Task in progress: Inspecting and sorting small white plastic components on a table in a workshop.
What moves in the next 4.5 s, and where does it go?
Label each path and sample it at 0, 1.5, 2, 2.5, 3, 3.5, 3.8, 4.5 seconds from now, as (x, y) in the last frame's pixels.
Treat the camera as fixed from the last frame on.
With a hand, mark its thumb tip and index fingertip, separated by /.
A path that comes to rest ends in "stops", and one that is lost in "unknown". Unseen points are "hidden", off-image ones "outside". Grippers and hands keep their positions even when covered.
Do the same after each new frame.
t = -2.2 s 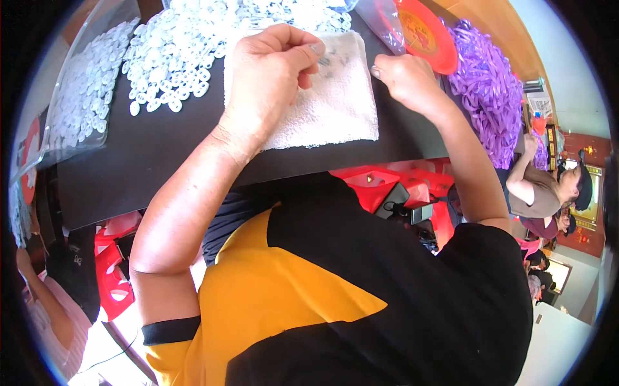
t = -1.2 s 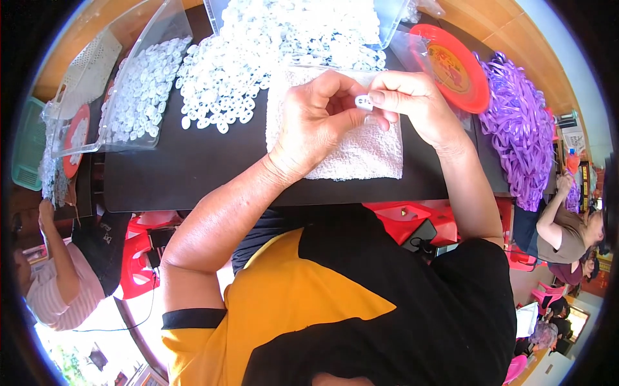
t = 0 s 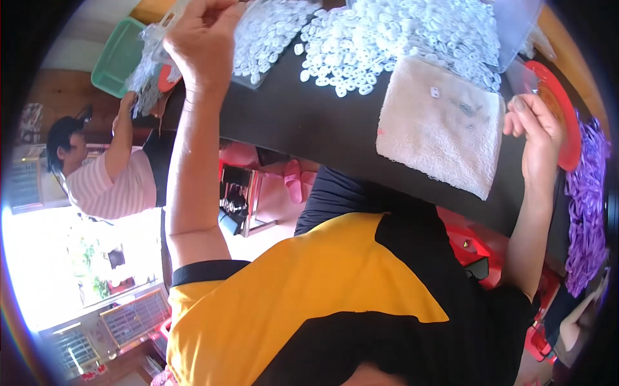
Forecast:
left hand: (234, 6)/(232, 1) (247, 17)/(236, 24) (448, 90)/(445, 86) (465, 108)/(464, 104) (442, 100)/(445, 93) (453, 107)/(457, 101) (463, 108)/(464, 105) (467, 94)/(469, 104)
right hand: (516, 101)/(509, 103) (491, 106)/(492, 106) (490, 106)/(491, 102) (486, 114)/(487, 108) (498, 117)/(492, 114) (496, 119)/(493, 117) (495, 115)/(494, 108) (477, 103)/(479, 97)

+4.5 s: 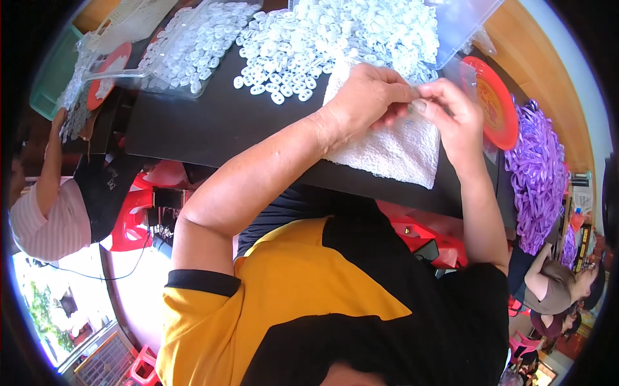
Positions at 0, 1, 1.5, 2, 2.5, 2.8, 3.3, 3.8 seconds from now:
small white oval plastic piece: (378, 92) (378, 92) (378, 92) (378, 92) (378, 92) (378, 92) (384, 79) (402, 79)
left hand: (411, 93)/(413, 102) (411, 77)/(405, 54) (386, 57)/(392, 42) (378, 61)/(383, 55) (360, 73)/(370, 68) (358, 87)/(363, 81) (379, 81)/(375, 83) (390, 85)/(396, 80)
right hand: (420, 101)/(423, 95) (438, 82)/(432, 80) (434, 79)/(429, 78) (414, 95)/(414, 92) (418, 99)/(416, 94) (419, 99)/(417, 95) (418, 99)/(419, 95) (412, 77)/(403, 77)

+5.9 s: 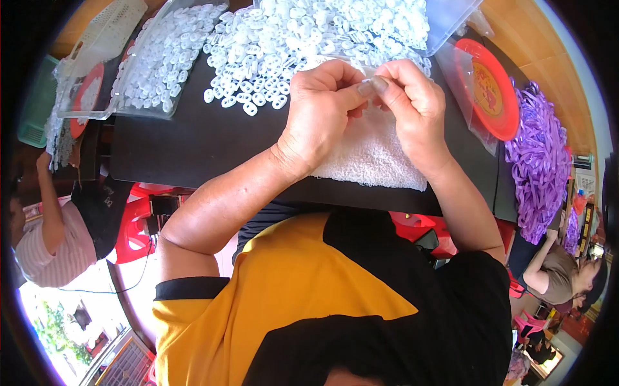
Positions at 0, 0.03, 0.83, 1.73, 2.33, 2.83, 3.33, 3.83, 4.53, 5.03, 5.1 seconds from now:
small white oval plastic piece: (368, 83) (367, 83) (371, 87) (341, 53) (346, 58) (357, 67) (357, 72) (361, 74) (364, 76) (366, 68) (364, 67)
left hand: (371, 85)/(368, 90) (371, 84)/(368, 90) (368, 86)/(368, 92) (340, 52)/(341, 57) (347, 58)/(347, 64) (356, 67)/(356, 72) (358, 71)/(357, 75) (360, 73)/(356, 77) (366, 75)/(363, 80) (366, 71)/(365, 79) (364, 69)/(365, 76)
right hand: (381, 85)/(380, 81) (379, 86)/(378, 82) (382, 90)/(383, 87) (371, 67)/(371, 63) (385, 77)/(381, 71) (388, 61)/(382, 62) unknown

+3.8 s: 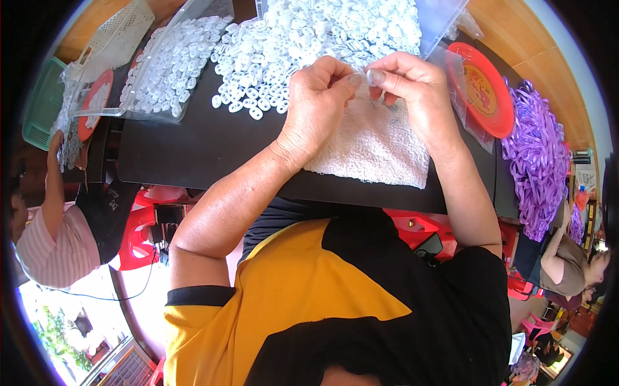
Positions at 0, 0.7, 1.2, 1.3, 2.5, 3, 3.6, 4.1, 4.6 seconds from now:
small white oval plastic piece: (370, 77) (368, 77) (372, 73) (373, 72) (441, 124) (435, 123) (448, 115) stops
left hand: (356, 78)/(353, 82) (362, 79)/(359, 84) (362, 75)/(361, 83) (360, 73)/(361, 80) (240, 240)/(242, 235) (242, 245)/(242, 247) (246, 248)/(244, 247) (242, 240)/(245, 241) (245, 228)/(252, 222)
right hand: (375, 72)/(369, 72) (370, 75)/(369, 79) (374, 69)/(372, 79) (378, 67)/(377, 78) (446, 124)/(452, 127) (444, 124)/(448, 127) (450, 112)/(459, 118) (445, 111)/(455, 115) (451, 116)/(455, 117)

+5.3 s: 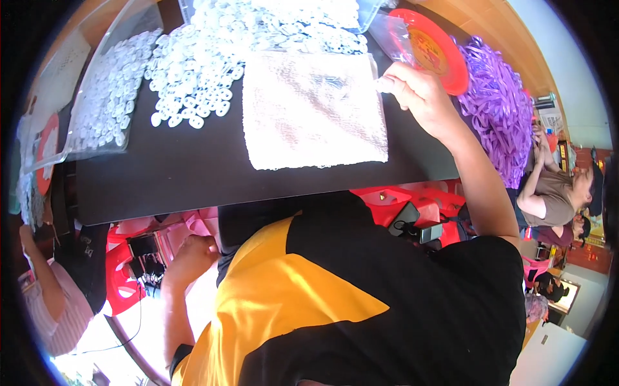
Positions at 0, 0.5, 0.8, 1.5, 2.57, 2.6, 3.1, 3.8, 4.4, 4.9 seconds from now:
small white oval plastic piece: (383, 85) (331, 82) (343, 63) (347, 55) (333, 65) (332, 65) (350, 65) (386, 89) (383, 88) (387, 72)
left hand: (216, 254)/(215, 252) (322, 88)/(325, 94) (332, 68)/(336, 78) (328, 70)/(330, 77) (331, 72)/(333, 82) (332, 72)/(333, 82) (333, 71)/(333, 78) (335, 77)/(337, 80) (334, 80)/(333, 81) (330, 79)/(332, 79)
right hand: (387, 82)/(389, 85) (342, 75)/(338, 79) (351, 57)/(346, 58) (350, 48)/(354, 66) (338, 59)/(343, 78) (337, 60)/(343, 79) (354, 60)/(362, 72) (391, 89)/(398, 91) (388, 88)/(394, 88) (385, 72)/(393, 79)

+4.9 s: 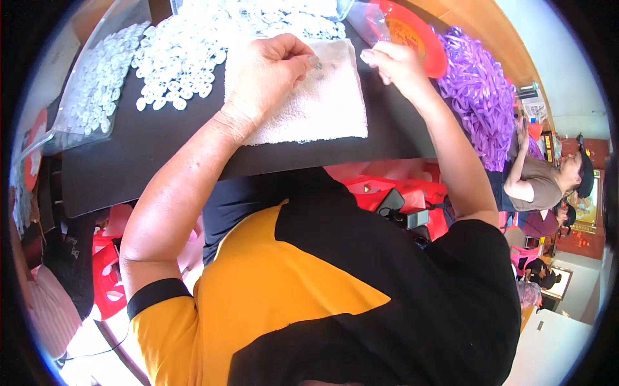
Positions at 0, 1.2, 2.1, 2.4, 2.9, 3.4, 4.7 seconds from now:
small white oval plastic piece: (367, 56) (336, 68) (321, 56) stops
left hand: (310, 60)/(312, 61) (331, 84)/(328, 65) (325, 73)/(316, 51) (325, 74)/(317, 54) (325, 70)/(316, 47) (328, 70)/(318, 49) (321, 69)/(310, 50)
right hand: (364, 56)/(372, 63) (341, 58)/(328, 63) (326, 44)/(324, 60) (328, 47)/(324, 61) (332, 39)/(326, 55) (333, 40)/(325, 52) (326, 47)/(321, 58)

